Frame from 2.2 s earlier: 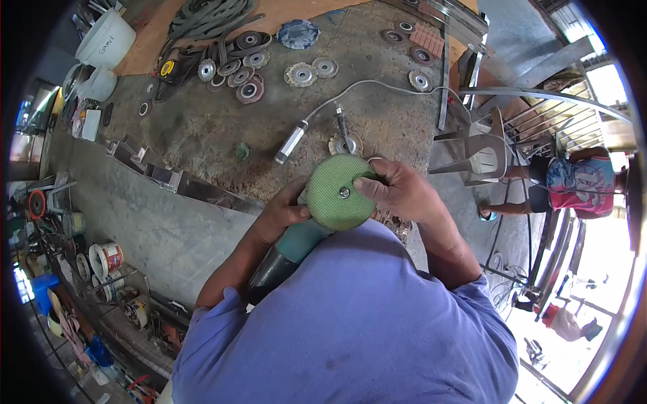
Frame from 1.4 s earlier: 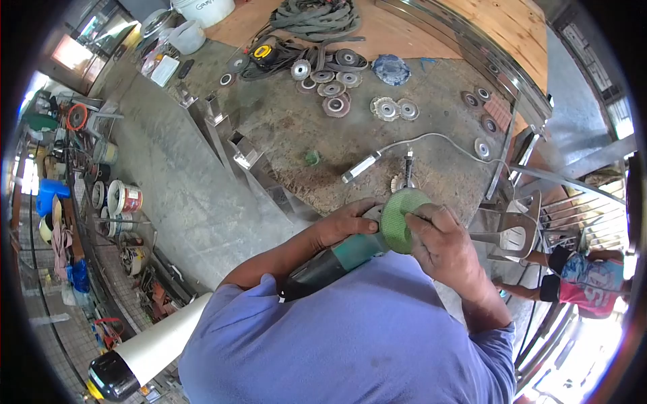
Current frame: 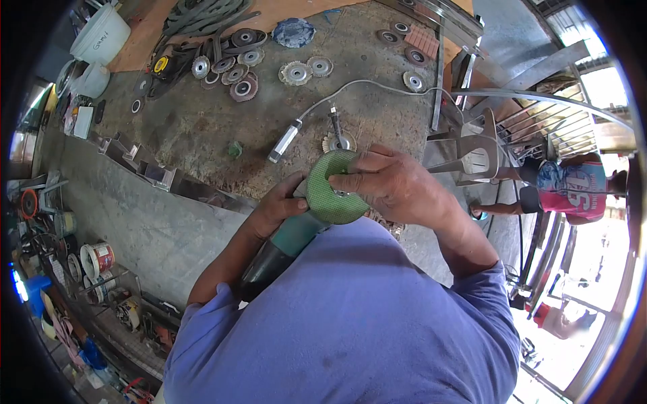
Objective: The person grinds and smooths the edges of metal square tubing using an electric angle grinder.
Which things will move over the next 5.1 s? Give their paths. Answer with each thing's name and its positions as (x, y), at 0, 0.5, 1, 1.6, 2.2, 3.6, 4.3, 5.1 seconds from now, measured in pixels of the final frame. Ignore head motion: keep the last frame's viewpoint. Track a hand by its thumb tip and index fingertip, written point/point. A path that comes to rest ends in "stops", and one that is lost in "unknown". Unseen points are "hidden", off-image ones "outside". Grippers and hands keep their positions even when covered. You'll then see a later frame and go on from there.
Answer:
teal angle grinder with green disc: (300, 230) (305, 221) (310, 205) (309, 221) (306, 224) (422, 129) (480, 195) (453, 173)
grinder power cord with black plug: (336, 123) (336, 123) (336, 123) (336, 123) (336, 123) hidden (337, 120) (257, 139)
left hand: (306, 203)/(319, 176) (312, 199)/(307, 166) (306, 191)/(302, 161) (313, 200)/(322, 170) (315, 201)/(326, 169) (426, 108)/(413, 64) (341, 126)/(328, 128) (261, 131)/(259, 126)
right hand: (369, 197)/(340, 181) (360, 209)/(344, 192) (347, 194)/(347, 176) (361, 204)/(372, 194) (355, 220)/(349, 158) (417, 144)/(384, 129) (487, 205)/(467, 168) (456, 180)/(433, 166)

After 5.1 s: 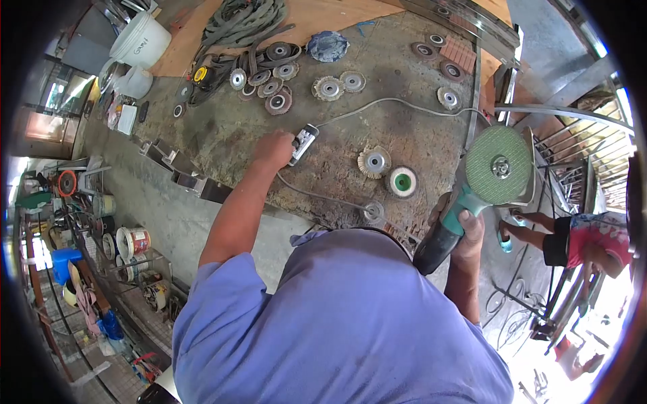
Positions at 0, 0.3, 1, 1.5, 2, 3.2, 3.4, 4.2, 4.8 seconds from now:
teal angle grinder with green disc: (467, 204) (467, 209) (415, 273) (321, 343) (209, 300) (169, 224) (170, 222) stops
grinder power cord with black plug: (287, 154) (295, 147) (314, 157) stops
square steel tube with narrow end stub: (200, 187) (200, 187) (200, 187) (200, 187) (202, 200) (228, 190) stops
left hand: (291, 145)/(290, 140) (303, 133)/(302, 135) (310, 259)/(314, 236) (298, 371)/(324, 348) (221, 208)/(210, 182) (231, 209)/(234, 181) stops
right hand: (467, 213)/(449, 195) (468, 216)/(449, 207) (414, 284)/(407, 241) (333, 376)/(325, 312) (200, 313)/(223, 282) (155, 242)/(183, 211) (155, 240)/(184, 211) (155, 242)/(189, 209) (157, 243)/(190, 210)

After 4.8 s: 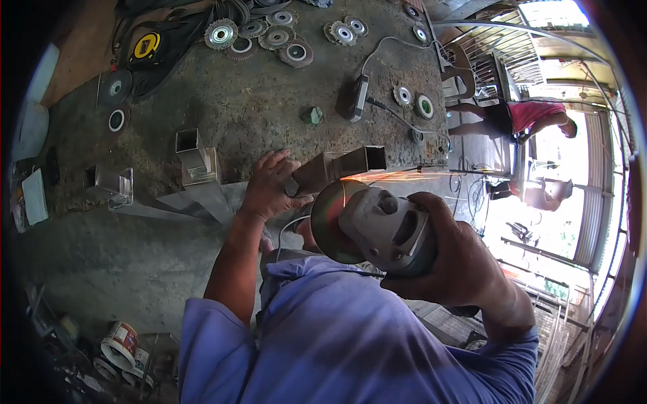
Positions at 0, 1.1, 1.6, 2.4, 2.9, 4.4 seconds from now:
teal angle grinder with green disc: (392, 236) (386, 235) (382, 238) (380, 240) (381, 243) (380, 238)
right hand: (390, 291)/(414, 199) (387, 284)/(409, 201) (382, 290)/(407, 202) stops

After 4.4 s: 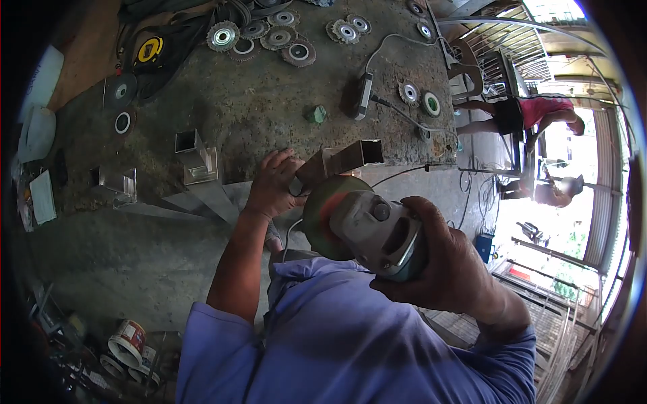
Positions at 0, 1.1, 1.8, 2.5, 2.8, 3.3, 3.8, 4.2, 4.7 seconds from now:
teal angle grinder with green disc: (379, 236) (393, 226) (389, 226) (394, 225) (399, 224) (398, 224) (396, 225) (398, 225) (384, 227)
right hand: (381, 285)/(405, 203) (398, 278)/(415, 192) (393, 287)/(411, 190) (401, 278)/(418, 191) (405, 283)/(421, 188) (403, 284)/(420, 186) (403, 277)/(419, 190) (406, 279)/(421, 190) (394, 280)/(409, 191)

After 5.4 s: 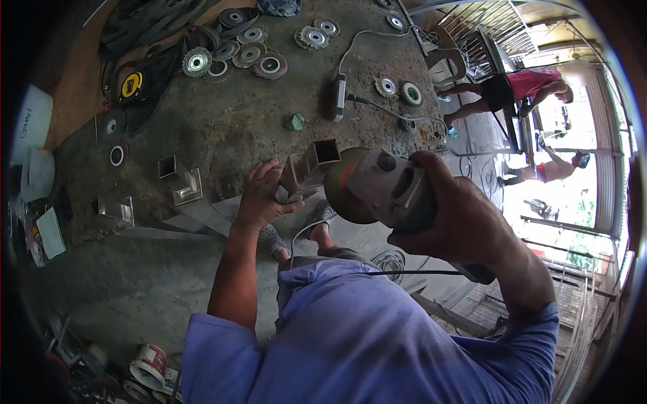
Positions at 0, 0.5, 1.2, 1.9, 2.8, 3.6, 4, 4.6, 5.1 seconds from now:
teal angle grinder with green disc: (396, 194) (419, 178) (493, 221) (483, 197) (509, 178) (533, 179) (514, 158) (529, 225) (534, 243)
square steel tube with narrow end stub: (301, 174) (302, 174) (321, 189) (324, 225) (315, 271) (277, 203) (281, 208) (262, 209) (264, 203)
left hand: (297, 206)/(286, 168) (296, 209)/(282, 169) (317, 190)/(295, 181) (303, 225)/(291, 217) (301, 236)/(267, 243) (270, 187)/(237, 197) (268, 191)/(239, 200) (268, 191)/(238, 188) (271, 207)/(241, 205)
right hand: (403, 239)/(415, 161) (416, 221)/(438, 146) (518, 217)/(489, 188) (508, 191)/(470, 173) (528, 189)/(505, 156) (549, 189)/(536, 161) (532, 162)/(513, 136) (539, 229)/(529, 205) (551, 252)/(545, 223)

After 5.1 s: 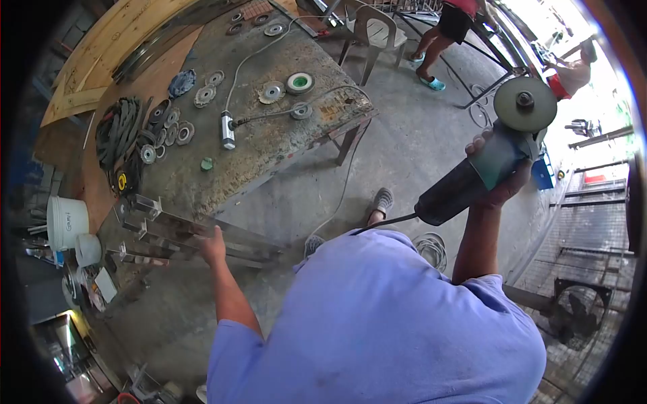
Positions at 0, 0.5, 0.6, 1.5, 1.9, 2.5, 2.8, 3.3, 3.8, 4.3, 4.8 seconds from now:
teal angle grinder with green disc: (492, 164) (516, 118) (525, 116) (514, 43) (499, 23) (465, 17) (457, 25) (440, 8) (431, 2) hidden hidden
grinder power cord with black plug: (240, 122) (254, 114) (258, 113) (264, 84) (264, 89) hidden hidden hidden hidden hidden hidden
long shiny square steel tube: (192, 13) (192, 13) (192, 13) (192, 13) (192, 13) (192, 13) (192, 13) (217, 10) (216, 23) (215, 43) (204, 61)
left hand: (217, 229)/(200, 233) (377, 200)/(373, 197) (394, 182)/(388, 181) (427, 84)/(422, 87) (375, 51)/(367, 52) (375, 32)/(365, 35) outside outside outside outside outside
right hand: (536, 165)/(499, 121) (536, 120)/(512, 97) (539, 117)/(529, 99) (528, 39)/(512, 32) (515, 21)/(499, 11) (467, 12)/(463, 11) (455, 19)/(459, 22) outside/(427, 6) outside outside (445, 12)/(442, 18)

